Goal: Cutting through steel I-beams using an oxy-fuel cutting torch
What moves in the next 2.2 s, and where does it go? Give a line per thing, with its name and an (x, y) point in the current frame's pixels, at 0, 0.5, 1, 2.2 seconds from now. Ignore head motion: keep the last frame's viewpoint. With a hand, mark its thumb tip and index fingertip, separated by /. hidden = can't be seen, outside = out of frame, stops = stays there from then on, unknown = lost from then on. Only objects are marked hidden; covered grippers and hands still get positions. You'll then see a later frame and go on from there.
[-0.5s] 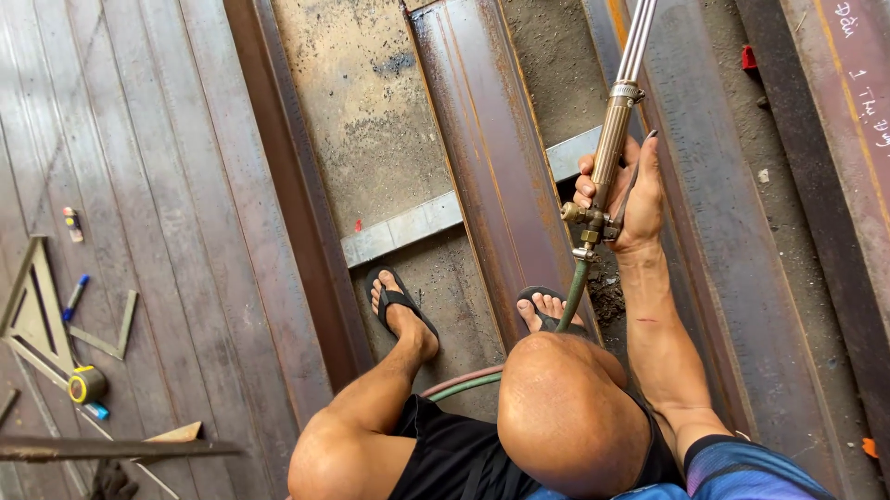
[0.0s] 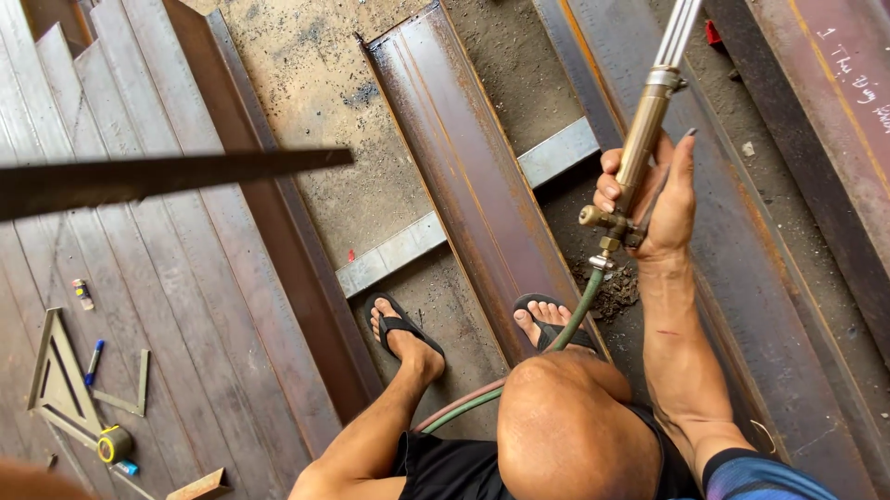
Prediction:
oxy-fuel cutting torch with hoses: (642, 136) (658, 132) (666, 143) (698, 158)
long flat steel bar: (153, 176) (118, 30) (214, 322) (509, 315)
left hand: (204, 230)/(207, 226) outside (236, 267)/(285, 289) (542, 285)/(513, 292)
right hand: (691, 138)/(636, 118) (700, 141)/(651, 128) (716, 145)/(657, 124) (757, 155)/(688, 131)

